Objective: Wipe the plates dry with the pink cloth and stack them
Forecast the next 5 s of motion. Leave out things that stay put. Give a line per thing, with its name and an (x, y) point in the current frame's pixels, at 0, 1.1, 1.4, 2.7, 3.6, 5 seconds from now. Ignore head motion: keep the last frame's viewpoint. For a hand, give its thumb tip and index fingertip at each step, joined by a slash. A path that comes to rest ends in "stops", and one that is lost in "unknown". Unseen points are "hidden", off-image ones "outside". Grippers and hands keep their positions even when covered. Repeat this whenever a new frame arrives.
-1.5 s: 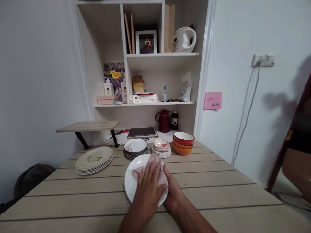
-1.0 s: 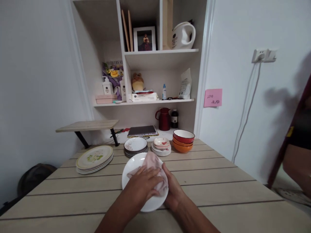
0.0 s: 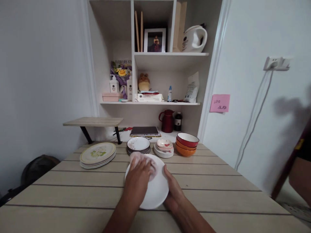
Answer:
pink cloth: (143, 163) (152, 182) (137, 170) (149, 162) (157, 164) (149, 164)
plain white plate: (147, 181) (155, 173) (150, 177) (151, 177) stops
left hand: (150, 172)/(153, 164) (158, 197)/(165, 187) (140, 178)/(144, 169) (161, 175)/(159, 159) (158, 181)/(168, 167) (165, 178)/(169, 166)
right hand: (163, 165)/(149, 166) (170, 163)/(155, 166) (166, 164)/(152, 165) (166, 165)/(154, 164) (169, 164)/(154, 164) (168, 163)/(155, 163)

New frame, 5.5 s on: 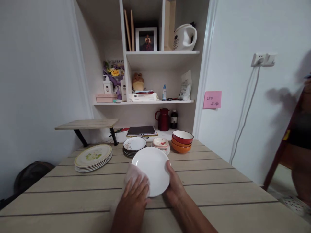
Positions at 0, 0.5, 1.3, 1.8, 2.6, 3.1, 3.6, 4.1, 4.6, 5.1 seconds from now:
pink cloth: (135, 178) (134, 168) (143, 164) (144, 164) (136, 174) (153, 162) (141, 166) (159, 177) (140, 164) (157, 173)
plain white plate: (151, 172) (144, 180) (146, 177) (145, 178) (148, 174) (147, 177) (146, 177) (151, 173) (148, 174) (153, 172)
left hand: (146, 197)/(152, 185) (150, 182)/(156, 167) (146, 169)/(141, 164) (147, 174)/(148, 162) (136, 190)/(142, 176) (164, 180)/(160, 163) (147, 184)/(147, 169) (164, 193)/(167, 176) (148, 176)/(147, 163) (159, 190)/(162, 173)
right hand: (166, 160)/(153, 162) (159, 165)/(147, 167) (158, 165)/(148, 166) (157, 166)/(149, 166) (160, 163)/(150, 166) (161, 165)/(150, 164) (159, 165)/(148, 167) (164, 163)/(153, 166) (160, 164)/(150, 165) (166, 163)/(153, 164)

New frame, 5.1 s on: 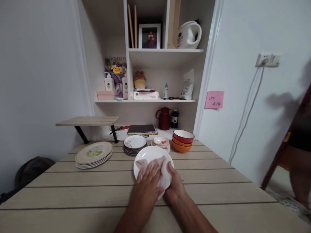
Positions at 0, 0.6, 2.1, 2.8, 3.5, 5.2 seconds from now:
pink cloth: (157, 171) (139, 158) (141, 165) (157, 184) (132, 170) hidden
plain white plate: (154, 170) (148, 177) (159, 165) (161, 165) (148, 166) hidden
left hand: (159, 187)/(163, 171) (141, 164)/(135, 151) (145, 165)/(137, 154) (153, 170)/(158, 167) (140, 162)/(140, 162) unknown
right hand: (167, 161)/(154, 162) (156, 167)/(148, 169) (169, 162)/(165, 162) (169, 162)/(165, 162) (158, 162)/(156, 155) unknown

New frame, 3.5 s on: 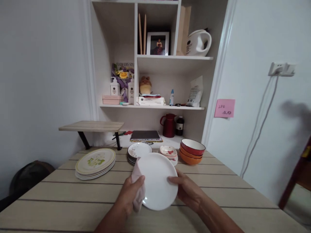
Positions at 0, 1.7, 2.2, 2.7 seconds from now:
pink cloth: (138, 185) hidden (133, 178) (135, 180)
plain white plate: (155, 181) hidden (145, 151) (143, 151)

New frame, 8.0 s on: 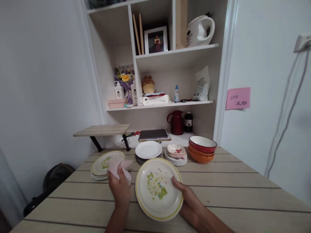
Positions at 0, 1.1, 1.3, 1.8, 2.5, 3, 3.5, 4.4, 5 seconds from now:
pink cloth: (120, 170) (157, 183) (167, 189) (163, 176) (172, 198) (155, 181) (170, 199) (168, 191) (157, 178)
yellow-rimmed floral plate: (159, 188) (161, 191) (160, 192) (153, 209) (158, 196) (159, 194) (159, 194) (168, 183) (158, 202)
left hand: (119, 166)/(115, 162) (155, 188)/(151, 179) (162, 197)/(164, 185) (162, 182)/(167, 170) (160, 203)/(172, 188) (154, 186)/(155, 172) (162, 202)/(169, 189) (159, 195)/(168, 179) (153, 184)/(155, 166)
right hand: (171, 177)/(159, 179) (172, 180)/(161, 179) (176, 176)/(161, 179) (170, 182)/(156, 186) (175, 178)/(159, 181) (175, 177)/(160, 178) (174, 178)/(161, 182) (181, 173)/(168, 172) (171, 179)/(158, 181)

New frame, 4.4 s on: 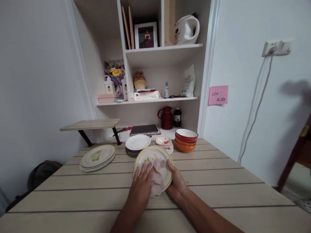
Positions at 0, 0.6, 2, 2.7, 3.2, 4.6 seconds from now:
pink cloth: (155, 177) (144, 166) (150, 171) (162, 186) (146, 172) (157, 179)
yellow-rimmed floral plate: (154, 170) (144, 186) (148, 176) (147, 177) (144, 184) (144, 185)
left hand: (146, 181)/(155, 167) (140, 171)/(142, 156) (147, 176)/(147, 162) (159, 183)/(164, 178) (142, 171)/(139, 156) (148, 176)/(148, 159)
right hand: (165, 161)/(155, 161) (156, 166)/(145, 168) (160, 163)/(149, 164) (161, 163)/(149, 169) (157, 165)/(144, 169) (157, 167)/(145, 171)

